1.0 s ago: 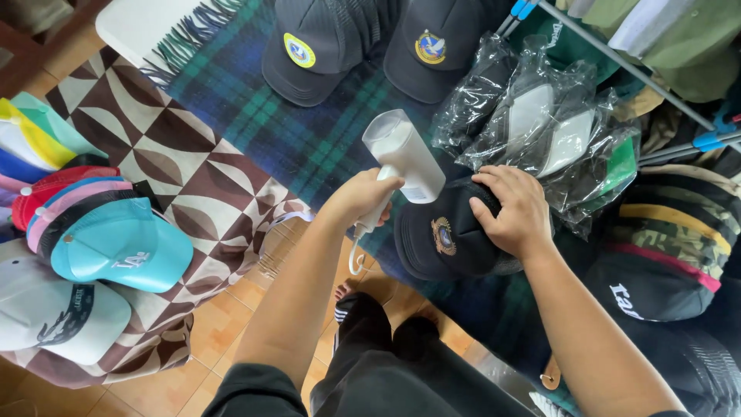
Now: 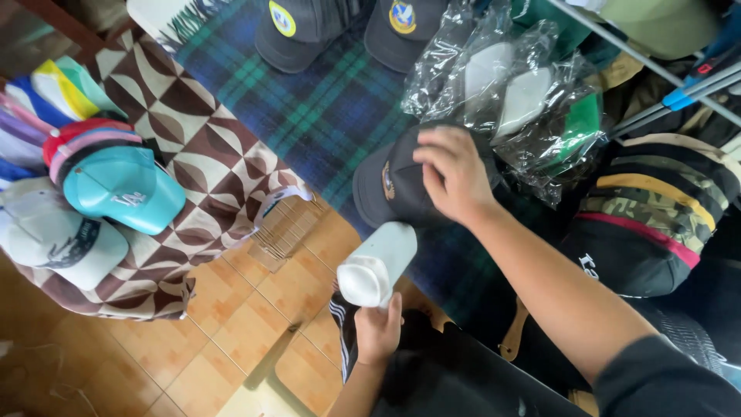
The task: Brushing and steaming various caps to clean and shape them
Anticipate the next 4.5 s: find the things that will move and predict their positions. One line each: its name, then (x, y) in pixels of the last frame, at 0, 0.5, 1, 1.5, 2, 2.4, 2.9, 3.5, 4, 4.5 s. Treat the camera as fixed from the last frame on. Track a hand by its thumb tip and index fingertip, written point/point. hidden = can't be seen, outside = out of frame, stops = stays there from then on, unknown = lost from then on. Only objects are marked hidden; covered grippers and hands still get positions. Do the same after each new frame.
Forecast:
white handheld steamer: (377, 266) (491, 296) (499, 235) (503, 226) stops
black mesh cap with bronze emblem: (408, 180) (408, 180) (408, 180) (408, 180) (427, 186) (435, 174) (425, 269) (409, 221) (406, 196) (400, 203)
left hand: (397, 296)/(401, 321) (464, 315)/(471, 287) (457, 268)/(470, 248) (368, 158)/(376, 147) (378, 179)/(392, 156) (390, 158)/(412, 124) (368, 242)/(372, 231) (384, 183)/(381, 180) (394, 150)/(385, 160) (369, 161)/(386, 175)
right hand: (429, 162)/(421, 158) (527, 305)/(480, 306) (521, 261)/(512, 243) (464, 257)/(481, 242) (468, 235)/(490, 223) (473, 218)/(503, 190) (494, 269)/(485, 260) (466, 227)/(461, 227) (468, 222)/(459, 222) (458, 249)/(445, 240)

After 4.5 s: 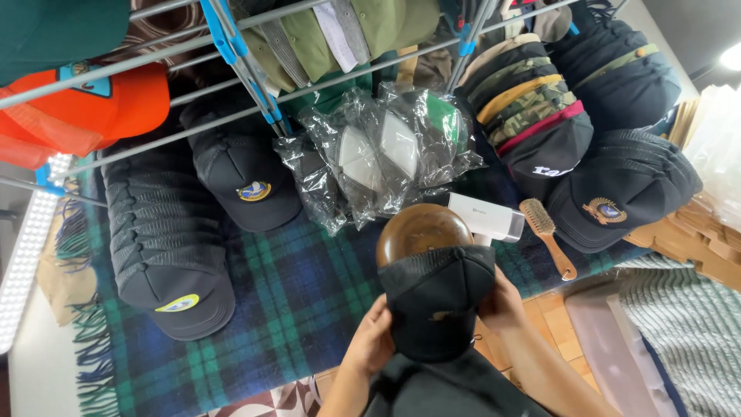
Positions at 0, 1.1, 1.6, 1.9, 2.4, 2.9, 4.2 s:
black mesh cap with bronze emblem: (435, 299) (452, 287) (447, 277) (449, 279) (465, 338) (557, 301) (278, 278)
left hand: (388, 310)/(402, 295) (436, 287)/(382, 288) (440, 260)/(378, 263) (401, 249)/(377, 252) (400, 324)/(421, 310) (479, 288)/(483, 268) (240, 298)/(255, 286)
right hand: (491, 266)/(473, 269) (478, 245)/(472, 235) (446, 265)/(472, 223) (469, 225)/(471, 213) (507, 283)/(481, 283) (587, 255)/(556, 250) (331, 236)/(328, 216)

